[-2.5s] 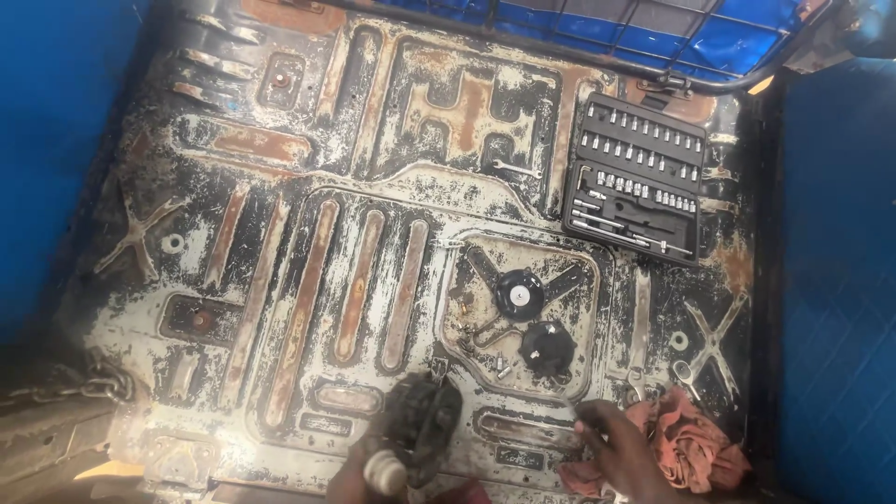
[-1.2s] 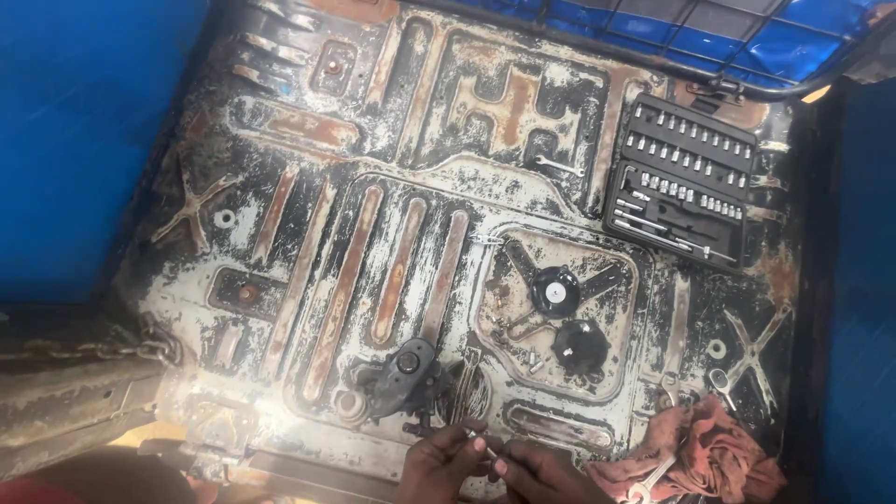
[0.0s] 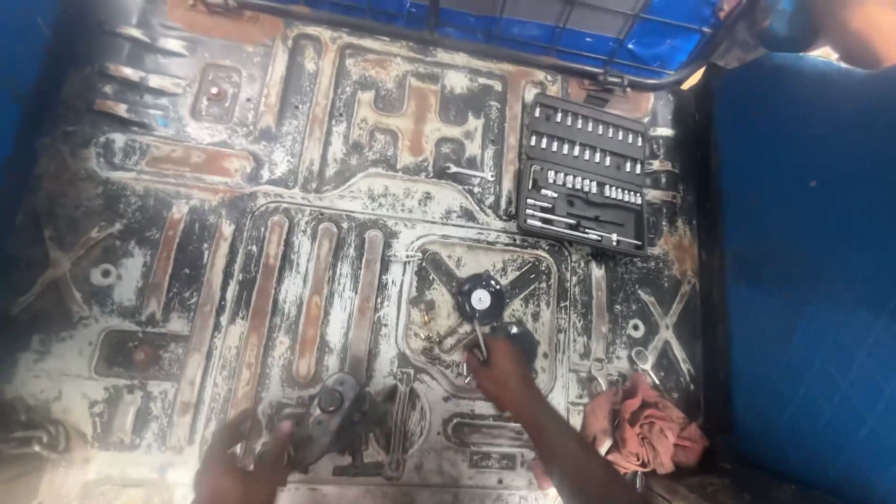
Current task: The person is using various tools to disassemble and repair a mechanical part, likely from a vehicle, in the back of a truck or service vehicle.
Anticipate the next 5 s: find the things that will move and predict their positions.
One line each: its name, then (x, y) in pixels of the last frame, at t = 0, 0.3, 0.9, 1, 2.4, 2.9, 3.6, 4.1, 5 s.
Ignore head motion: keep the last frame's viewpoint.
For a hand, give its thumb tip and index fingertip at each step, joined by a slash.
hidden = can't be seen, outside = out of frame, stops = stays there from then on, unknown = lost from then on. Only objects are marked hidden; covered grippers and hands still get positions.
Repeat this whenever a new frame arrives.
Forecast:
dark metal carburetor: (330, 420) (321, 427) (412, 452) (415, 457) (399, 465) (402, 457) (397, 451) (394, 441) (395, 400)
black-handled screwdriver: (483, 353) (509, 422) (476, 461) stops
large silver open-end wrench: (592, 462) (592, 462) hidden hidden (455, 435) (455, 421) (456, 405) (437, 394) hidden
left hand: (293, 435)/(264, 413) (278, 436)/(290, 432) (412, 423)/(416, 410) (406, 495)/(446, 455) (399, 501)/(404, 448) (401, 493)/(391, 396) (406, 488)/(383, 390) (405, 435)/(388, 401) (411, 412)/(384, 359)
right hand: (466, 357)/(468, 356) (497, 420)/(502, 403) (605, 463)/(610, 445) (613, 436)/(616, 420) (467, 451)/(451, 451) (491, 397)/(483, 379) (452, 397)/(461, 382) (425, 314)/(433, 314) (412, 259)/(415, 269)

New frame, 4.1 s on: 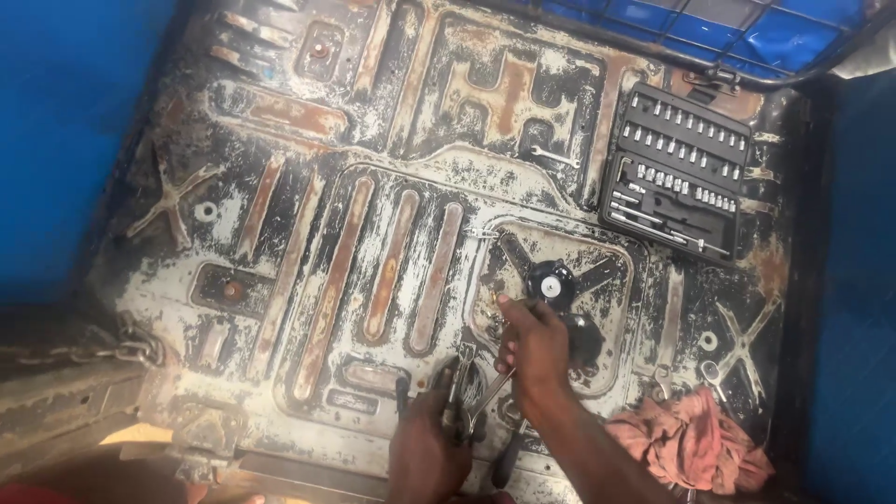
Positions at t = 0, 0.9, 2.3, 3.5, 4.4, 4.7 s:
dark metal carburetor: (451, 417) (453, 376) (480, 397) (476, 411) stops
large silver open-end wrench: (501, 381) hidden hidden (546, 422) (570, 433) (563, 448)
left hand: (464, 414)/(452, 378) (469, 392)/(449, 336) (486, 403)/(469, 372) (485, 421)/(459, 373) (459, 427)/(440, 390) (482, 450)/(475, 374)
right hand: (502, 300)/(509, 301) (488, 242)/(490, 252) (573, 320)/(578, 356) (546, 412)/(548, 401) (593, 433)/(583, 419) (588, 450)/(574, 431)

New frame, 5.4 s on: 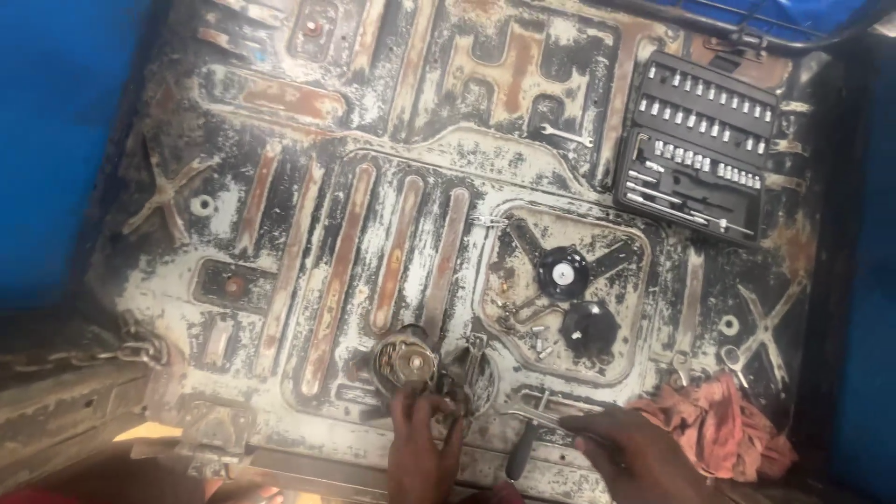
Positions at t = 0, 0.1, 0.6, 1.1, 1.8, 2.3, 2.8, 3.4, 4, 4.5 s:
dark metal carburetor: (413, 371) (431, 374) (436, 384) (435, 384) (419, 398) (410, 406) (419, 402) (427, 406) (426, 393) (419, 400)
large silver open-end wrench: (563, 426) (547, 410) (536, 391) (527, 381) hidden hidden (490, 347) (530, 325) (510, 321) (475, 397)
left hand: (462, 422)/(447, 404) (465, 440)/(458, 404) (419, 394)/(400, 344) (420, 385)/(395, 368) (417, 380)/(400, 358) (403, 400)/(386, 369) (402, 388)/(378, 376) (407, 394)/(381, 375) (406, 383)/(374, 362) (408, 380)/(376, 367)
right hand: (577, 447)/(563, 422) (577, 439)/(554, 408) (579, 416)/(540, 391) (527, 387)/(535, 378) unknown

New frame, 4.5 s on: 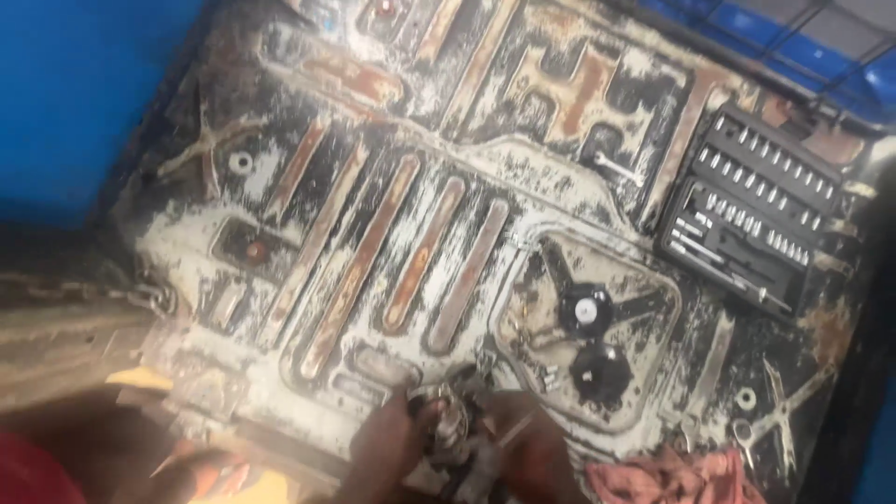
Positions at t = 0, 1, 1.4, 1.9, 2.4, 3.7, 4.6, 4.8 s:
large silver open-end wrench: (510, 437) (532, 386) (539, 369) (532, 381) hidden (548, 374) hidden hidden
left hand: (442, 401)/(409, 379) (440, 404)/(410, 377) (438, 405)/(407, 380) (441, 406)/(412, 387) (443, 409)/(412, 386) (453, 399)/(419, 383) (464, 405)/(423, 401) (461, 409)/(421, 403)
right hand: (528, 393)/(513, 400) (540, 395)/(526, 393) (575, 353)/(549, 360) (543, 365)/(527, 370) (532, 408)/(510, 409) (559, 366)/(538, 372) (497, 465)/(490, 451) (523, 432)/(514, 421)

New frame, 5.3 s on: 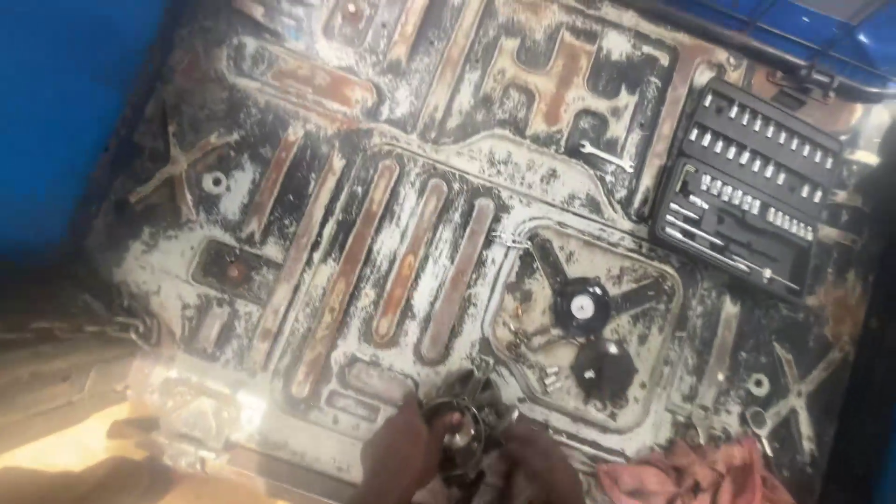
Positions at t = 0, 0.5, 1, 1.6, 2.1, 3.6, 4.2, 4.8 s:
dark metal carburetor: (458, 431) (472, 445) (469, 431) (461, 432) (473, 457) (462, 426) (470, 420) (468, 428)
large silver open-end wrench: hidden (601, 401) (561, 364) (577, 384) (591, 401) hidden (581, 379) (565, 381)
right hand: (512, 446)/(516, 442) (588, 376)/(569, 381) (549, 374)/(534, 393) (514, 476)/(509, 442) (586, 374)/(568, 377) (494, 452)/(487, 438) (571, 367)/(555, 377) (571, 367)/(548, 391)

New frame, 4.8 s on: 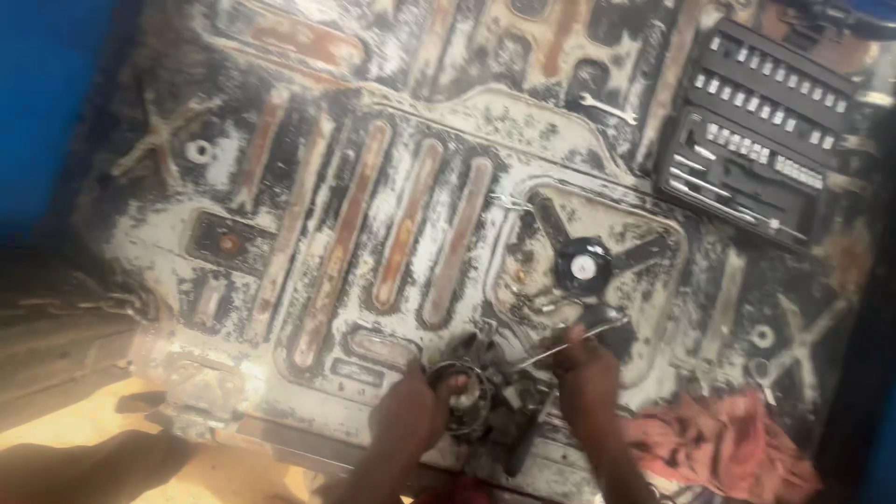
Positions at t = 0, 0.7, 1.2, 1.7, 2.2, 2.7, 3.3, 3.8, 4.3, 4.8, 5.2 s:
dark metal carburetor: (470, 396) (482, 379) (468, 398) (465, 378) (462, 394) (469, 380) (468, 402) (472, 387) (468, 408) (440, 416) (440, 424)
large silver open-end wrench: (567, 344) (574, 322) (544, 362) hidden hidden hidden hidden (596, 322) (631, 348) (673, 379) (673, 379)
left hand: (460, 368)/(416, 366) (462, 372)/(418, 369) (459, 377)/(419, 377) (461, 369)/(420, 371) (463, 364)/(413, 345) (461, 365)/(419, 364) (466, 372)/(423, 376) (462, 376)/(421, 384) (455, 392)/(444, 371) (397, 375)/(420, 395) (421, 464)/(438, 420)
right hand: (572, 331)/(550, 355) (574, 302)/(553, 322) (560, 352)/(538, 361) (499, 402)/(500, 383) (541, 413)/(530, 413) (555, 378)/(546, 376) (509, 406)/(511, 400) (598, 306)/(601, 328) (560, 407)/(580, 350) (494, 444)/(492, 382) (489, 454)/(489, 388)

